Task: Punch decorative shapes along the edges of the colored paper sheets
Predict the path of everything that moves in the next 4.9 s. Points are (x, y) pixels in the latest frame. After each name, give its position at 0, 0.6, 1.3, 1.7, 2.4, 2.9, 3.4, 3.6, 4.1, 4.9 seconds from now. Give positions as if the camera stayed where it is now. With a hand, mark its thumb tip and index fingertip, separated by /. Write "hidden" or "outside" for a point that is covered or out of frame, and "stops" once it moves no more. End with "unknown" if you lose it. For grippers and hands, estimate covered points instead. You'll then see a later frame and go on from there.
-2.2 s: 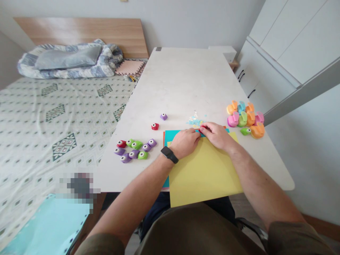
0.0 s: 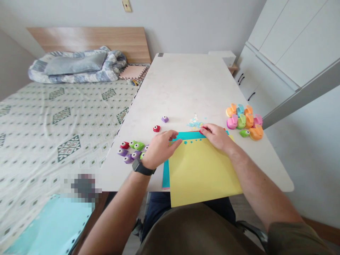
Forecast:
small red craft punch: (202, 130) (203, 129) (231, 123) (241, 137) (241, 134) stops
small purple craft punch: (165, 119) (165, 119) (165, 119) (165, 119) (165, 119) (165, 119) (164, 119) (166, 118) (194, 124) (203, 133)
left hand: (181, 140)/(179, 136) (177, 152)/(172, 146) (174, 152)/(171, 156) (174, 152)/(171, 156) (173, 152)/(171, 156) (171, 152)/(170, 157) (170, 152)/(169, 157) (170, 152)/(169, 156) (171, 151)/(169, 156) (173, 151)/(172, 153)
right hand: (202, 129)/(200, 131) (201, 129)/(200, 130) (228, 125)/(226, 121) (239, 138)/(240, 136) (233, 134)/(235, 128) (173, 131)/(173, 124) (161, 121)/(163, 118) (164, 119)/(165, 118) (192, 129)/(191, 120) (201, 139)/(199, 132)

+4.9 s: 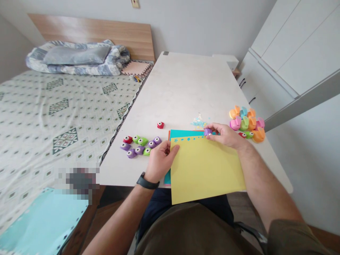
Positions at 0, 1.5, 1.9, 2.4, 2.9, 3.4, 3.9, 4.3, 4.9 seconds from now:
small purple craft punch: (208, 132) (208, 136) (207, 137) (207, 136) (211, 127) (211, 126) (210, 126) (210, 126) (214, 122)
right hand: (207, 137)/(204, 130) (205, 143)/(205, 138) (205, 143)/(206, 138) (206, 142)/(205, 138) (211, 127)/(208, 127) (214, 121)/(209, 126) (211, 123)/(207, 126) (211, 122)/(208, 125) (218, 117)/(210, 122)

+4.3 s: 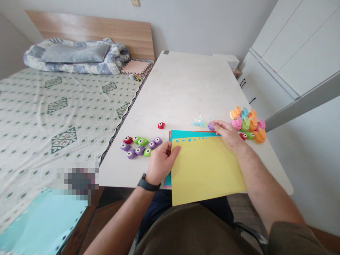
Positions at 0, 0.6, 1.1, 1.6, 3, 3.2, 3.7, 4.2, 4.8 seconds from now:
right hand: (212, 123)/(209, 125) (219, 118)/(211, 123) (221, 116)/(212, 123) (219, 117)/(211, 124) (215, 121)/(209, 126) stops

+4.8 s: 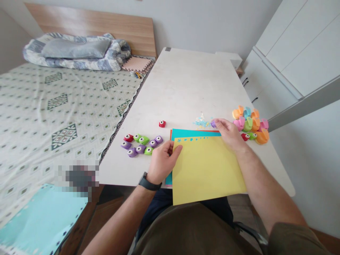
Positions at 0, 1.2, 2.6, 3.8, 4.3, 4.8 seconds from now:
small purple craft punch: (214, 124) (221, 124) (265, 142) (255, 143) stops
small red craft punch: (162, 124) (162, 124) (162, 124) (162, 124) (161, 125) (194, 117)
right hand: (217, 121)/(212, 122) (225, 116)/(217, 123) (259, 142)/(260, 139) (186, 130)/(187, 122) (159, 127)/(160, 126) (192, 117)/(195, 113)

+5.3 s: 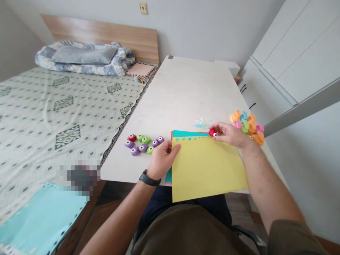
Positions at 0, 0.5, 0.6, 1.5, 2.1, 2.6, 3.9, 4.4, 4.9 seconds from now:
right hand: (213, 139)/(210, 130) (212, 139)/(208, 131) (212, 139)/(208, 130) (210, 143)/(205, 136) (211, 143)/(207, 137) (211, 143)/(208, 139) stops

